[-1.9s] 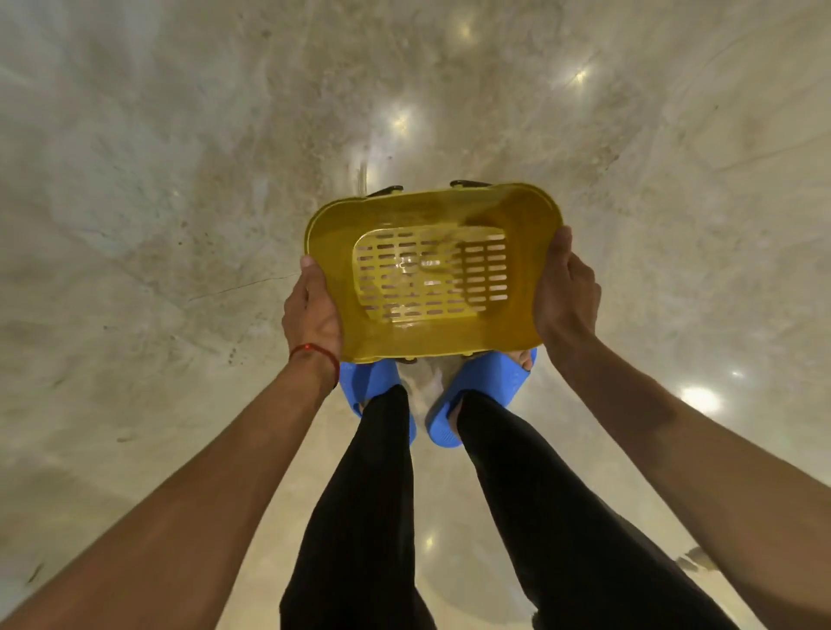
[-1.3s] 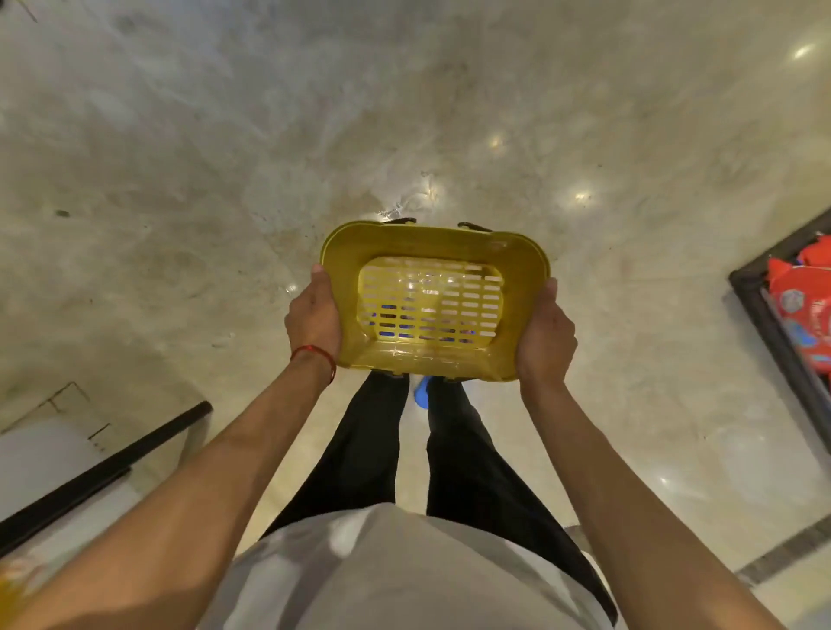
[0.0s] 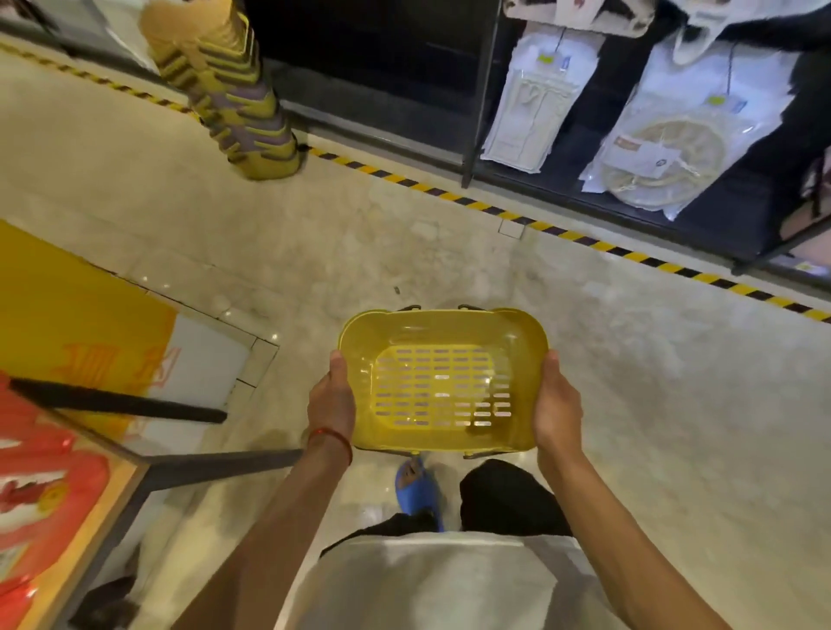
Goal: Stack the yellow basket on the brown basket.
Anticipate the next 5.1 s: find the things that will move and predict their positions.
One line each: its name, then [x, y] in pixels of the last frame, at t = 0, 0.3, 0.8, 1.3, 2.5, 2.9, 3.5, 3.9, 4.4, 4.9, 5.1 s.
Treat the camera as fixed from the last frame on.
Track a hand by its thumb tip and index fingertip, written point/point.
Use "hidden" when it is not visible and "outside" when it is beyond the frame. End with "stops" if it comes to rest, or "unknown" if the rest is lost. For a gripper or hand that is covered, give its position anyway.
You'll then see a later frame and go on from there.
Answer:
yellow plastic basket: [440, 382] [413, 269] [355, 143] [253, 47] outside outside [184, 11] stops
left hand: [334, 347]/[361, 372] [312, 259]/[339, 276] [259, 149]/[280, 167] [168, 56]/[187, 71] outside outside [134, 0]/[151, 16] outside/[147, 18] [139, 9]/[145, 24] outside outside
right hand: [557, 351]/[520, 364] [503, 220]/[477, 248] [414, 67]/[407, 102] outside/[300, 11] outside outside outside/[219, 8] [230, 8]/[229, 16] outside/[226, 14] outside outside

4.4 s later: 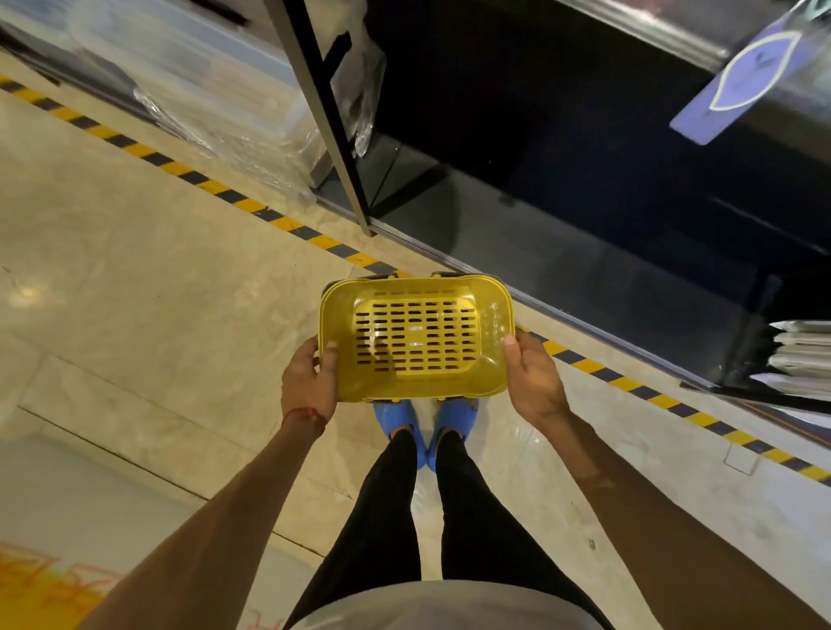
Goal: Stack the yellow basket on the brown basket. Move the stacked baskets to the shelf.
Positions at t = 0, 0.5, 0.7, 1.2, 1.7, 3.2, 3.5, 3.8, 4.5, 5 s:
stack of yellow, purple and brown baskets: [428, 377] [428, 377] [428, 377] [428, 377] [428, 377] [428, 377] [428, 377] [428, 377] [409, 388] [411, 382]
left hand: [327, 339]/[325, 334] [362, 412]/[334, 371] [379, 460]/[351, 417] [455, 580]/[422, 520] [384, 616]/[374, 569] [384, 381]/[375, 372] [381, 380]/[359, 365] [376, 376]/[358, 346] [375, 378]/[368, 344] [376, 371]/[372, 339]
right hand: [509, 334]/[497, 331] [510, 410]/[520, 390] [533, 433]/[537, 415] [576, 559]/[574, 515] outside/[520, 587] [455, 375]/[458, 367] [455, 373]/[468, 358] [450, 372]/[472, 345] [453, 373]/[457, 339] [455, 363]/[456, 337]

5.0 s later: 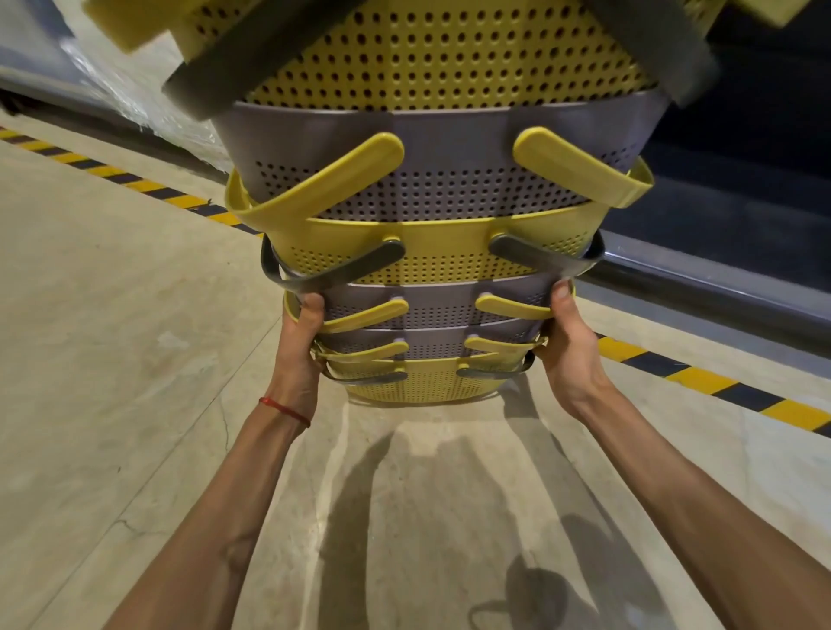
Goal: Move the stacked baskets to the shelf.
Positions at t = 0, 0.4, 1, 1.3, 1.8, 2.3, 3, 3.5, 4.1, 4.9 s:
stack of yellow, purple and brown baskets: [432, 214] [430, 203] [432, 198] [440, 206] [519, 169] outside outside outside outside outside
left hand: [325, 287]/[331, 275] [334, 279]/[325, 261] [332, 276]/[318, 252] [335, 284]/[322, 257] [381, 259]/[372, 218] [602, 174]/[541, 154] outside/[793, 7] outside [763, 9]/outside [702, 43]/[688, 29]
right hand: [548, 274]/[524, 271] [557, 269]/[519, 261] [552, 265]/[519, 258] [561, 276]/[527, 267] [628, 296]/[577, 284] outside outside outside outside outside

